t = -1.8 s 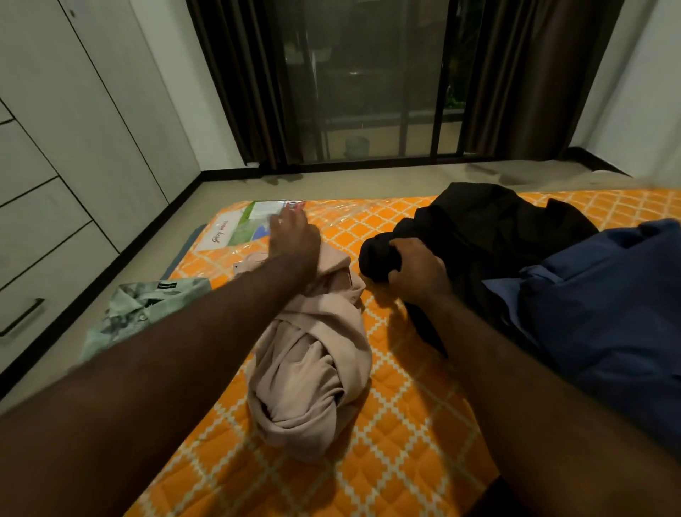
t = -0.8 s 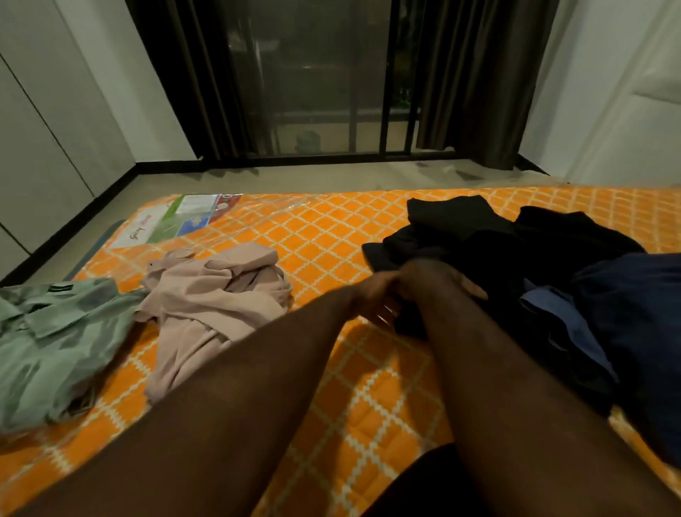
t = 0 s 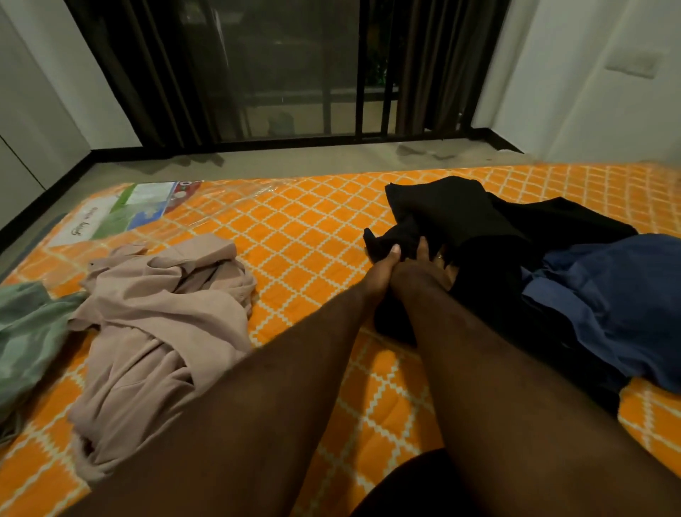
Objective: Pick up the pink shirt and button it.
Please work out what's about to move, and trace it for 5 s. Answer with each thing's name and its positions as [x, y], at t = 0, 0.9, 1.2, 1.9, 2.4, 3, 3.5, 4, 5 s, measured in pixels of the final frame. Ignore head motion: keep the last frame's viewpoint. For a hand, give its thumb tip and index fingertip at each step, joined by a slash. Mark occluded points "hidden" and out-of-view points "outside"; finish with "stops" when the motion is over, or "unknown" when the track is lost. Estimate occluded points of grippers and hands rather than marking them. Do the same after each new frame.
pink button-up shirt: [165, 330] [125, 387] [53, 416] [51, 383] [7, 444] outside [16, 455] [36, 444] [3, 427]
pile of black and blue clothes: [495, 256] [467, 275] stops
left hand: [402, 247]/[419, 262] [230, 286]/[223, 296] [129, 375]/[115, 328] [101, 329]/[91, 312] [127, 353]/[126, 283] [107, 319]/[121, 268] [59, 293]/[84, 281] [57, 293]/[96, 288] [67, 279]/[92, 274]
right hand: [394, 275]/[407, 252] [238, 307]/[248, 293] [134, 350]/[163, 332] [241, 260]/[239, 258] [125, 300]/[129, 302] [115, 321]/[42, 316] [145, 341]/[139, 323] [112, 370]/[101, 366] [148, 364]/[137, 361]

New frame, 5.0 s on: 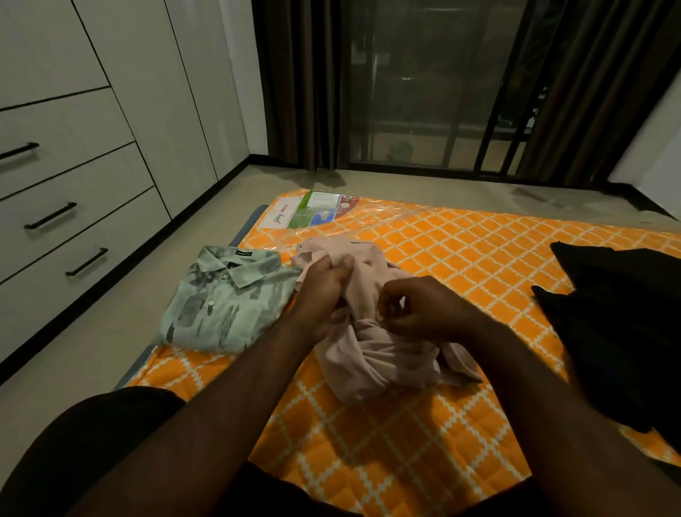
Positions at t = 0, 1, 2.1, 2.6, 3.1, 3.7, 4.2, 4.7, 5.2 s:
pink button-up shirt: [372, 330] [386, 344] [399, 314] [404, 331] [416, 299] [411, 325] [405, 323] [384, 289] outside
left hand: [349, 256]/[361, 257] [383, 268]/[388, 267] [374, 302]/[373, 303] [376, 268]/[375, 255] [400, 288]/[382, 287] [403, 278]/[391, 229] [370, 292]/[377, 284] [346, 206]/[330, 206] outside
right hand: [385, 323]/[383, 319] [396, 283]/[396, 254] [423, 238]/[427, 238] [379, 282]/[374, 234] [471, 221]/[460, 215] [430, 237]/[418, 228] [442, 229]/[433, 210] [458, 250]/[458, 261] outside

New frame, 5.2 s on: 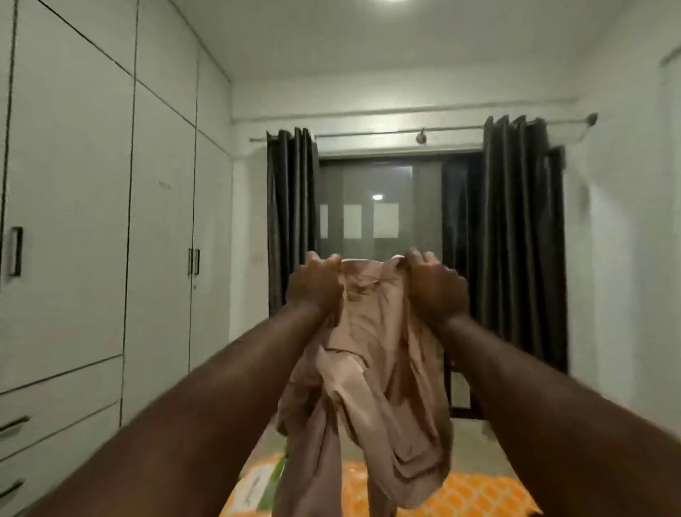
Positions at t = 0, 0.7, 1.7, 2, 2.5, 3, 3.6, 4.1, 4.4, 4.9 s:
pink button-up shirt: [372, 378] [411, 405] outside outside outside outside outside outside outside outside
left hand: [334, 268]/[335, 271] [375, 236]/[366, 235] outside outside outside outside outside outside outside outside
right hand: [400, 270]/[404, 267] [467, 261]/[464, 271] outside outside outside outside outside outside outside outside

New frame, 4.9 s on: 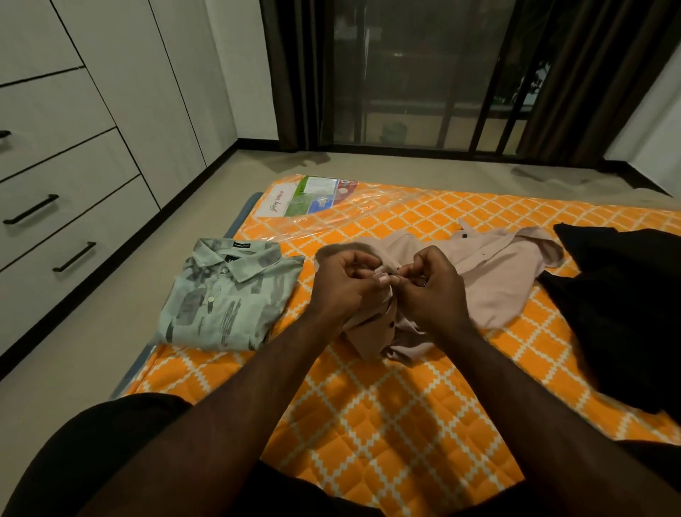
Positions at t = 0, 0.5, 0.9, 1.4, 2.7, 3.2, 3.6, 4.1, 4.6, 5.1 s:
pink button-up shirt: [388, 298] [394, 299] [399, 279] [387, 297] [403, 277] [405, 272] [405, 274] [404, 271] stops
left hand: [391, 280]/[379, 266] [386, 285]/[390, 244] [389, 281]/[388, 281] [363, 288]/[383, 258] [385, 294]/[363, 266] [379, 280]/[384, 269] [376, 289]/[377, 271] [373, 299]/[376, 295] [378, 291]/[381, 289] [377, 292]/[375, 283]
right hand: [388, 277]/[413, 275] [394, 286]/[402, 271] [397, 284]/[421, 275] [388, 283]/[399, 273] [395, 283]/[400, 284] [390, 279]/[398, 289] [386, 293]/[390, 297] [386, 293]/[393, 304] [388, 293]/[387, 299] [383, 297]/[381, 295]

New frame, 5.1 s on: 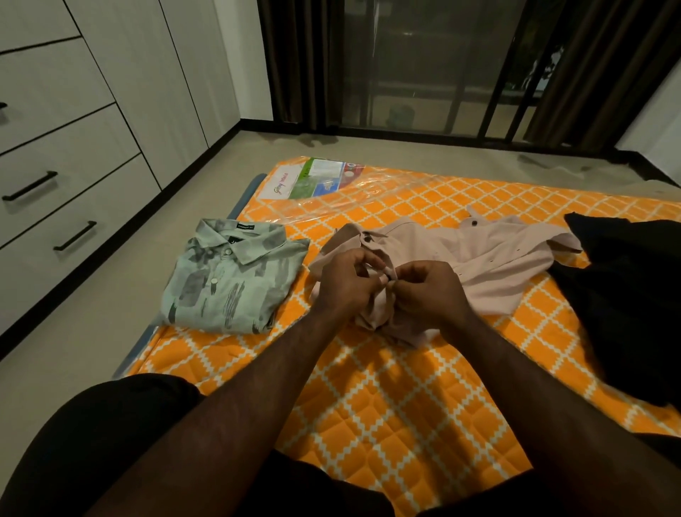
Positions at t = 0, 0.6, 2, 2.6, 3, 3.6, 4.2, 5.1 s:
pink button-up shirt: [413, 254] [420, 247] [417, 246] [404, 266] [404, 271] [403, 280] [395, 291] [404, 264]
left hand: [385, 277]/[384, 268] [381, 266]/[385, 263] [381, 262]/[387, 254] [344, 251]/[357, 219] [378, 292]/[359, 283] [378, 246]/[368, 261] [373, 282]/[386, 274] [369, 287]/[373, 277]
right hand: [390, 282]/[389, 280] [393, 272]/[389, 264] [396, 265]/[391, 257] [409, 278]/[411, 253] [415, 267]/[415, 249] [402, 235]/[405, 254] [404, 238]/[407, 246] [386, 286]/[382, 284]

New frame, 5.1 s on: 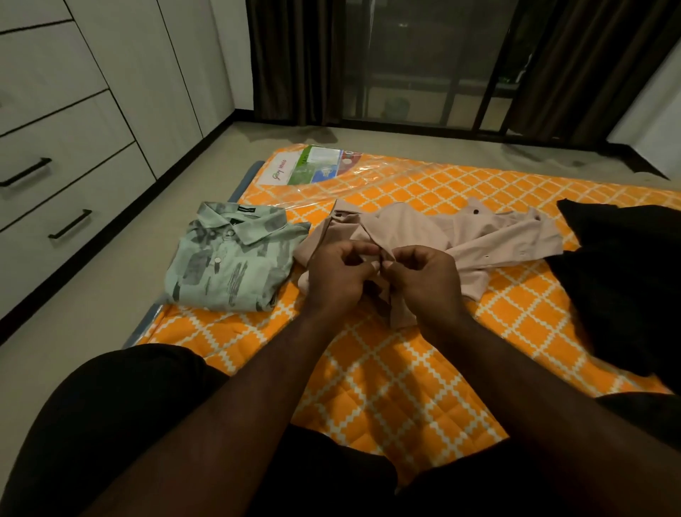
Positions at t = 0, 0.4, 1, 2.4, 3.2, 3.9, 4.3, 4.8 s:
pink button-up shirt: [404, 240] [405, 239] [404, 239] [397, 234] [398, 232] [401, 232] [389, 237] [388, 246]
left hand: [371, 263]/[375, 253] [373, 257]/[374, 252] [370, 256]/[370, 248] [370, 248]/[369, 248] [373, 251]/[373, 238] [374, 250]/[365, 235] [359, 247]/[335, 201] [353, 253]/[319, 211]
right hand: [387, 261]/[383, 259] [388, 260]/[382, 256] [384, 259]/[377, 260] [386, 252]/[382, 247] [388, 252]/[383, 257] [384, 254]/[371, 265] [391, 263]/[385, 243] [403, 252]/[400, 250]

